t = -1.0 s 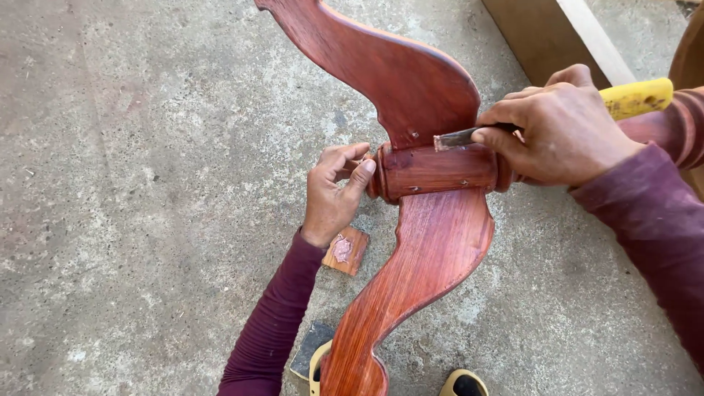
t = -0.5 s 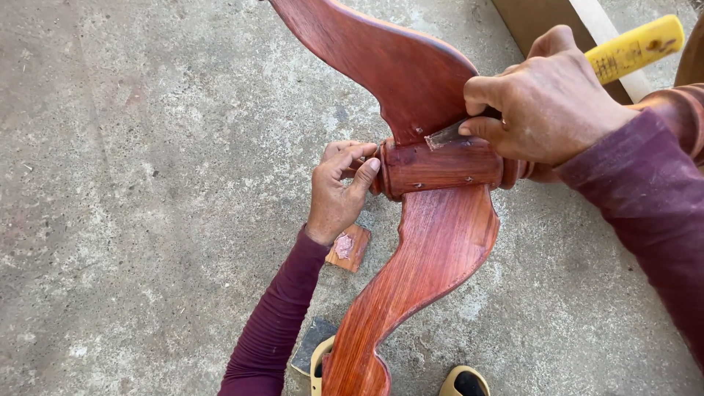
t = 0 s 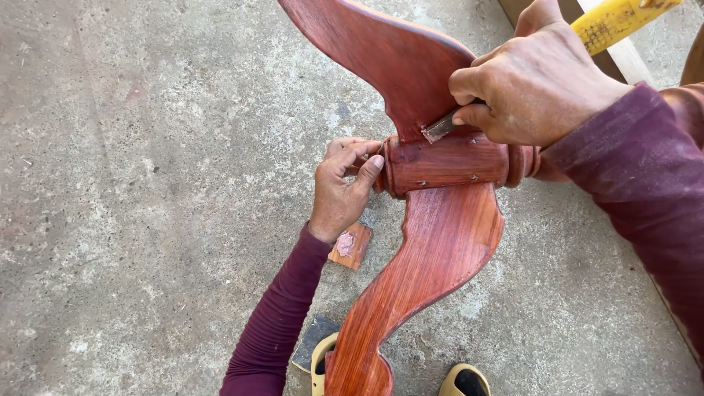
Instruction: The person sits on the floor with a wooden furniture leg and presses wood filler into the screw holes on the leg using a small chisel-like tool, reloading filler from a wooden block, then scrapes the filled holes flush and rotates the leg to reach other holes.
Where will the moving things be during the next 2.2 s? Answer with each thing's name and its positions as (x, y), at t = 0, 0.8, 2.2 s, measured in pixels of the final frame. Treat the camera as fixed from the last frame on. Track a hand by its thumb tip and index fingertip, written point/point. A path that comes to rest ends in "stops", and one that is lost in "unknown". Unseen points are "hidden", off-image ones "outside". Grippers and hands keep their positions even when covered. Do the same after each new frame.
yellow-handled chisel: (552, 63) (552, 61) (540, 114)
left hand: (379, 159)/(379, 145) (381, 159)/(382, 145) (365, 171)/(370, 159)
right hand: (460, 126)/(478, 107) (463, 123)/(480, 102) (507, 97)/(515, 85)

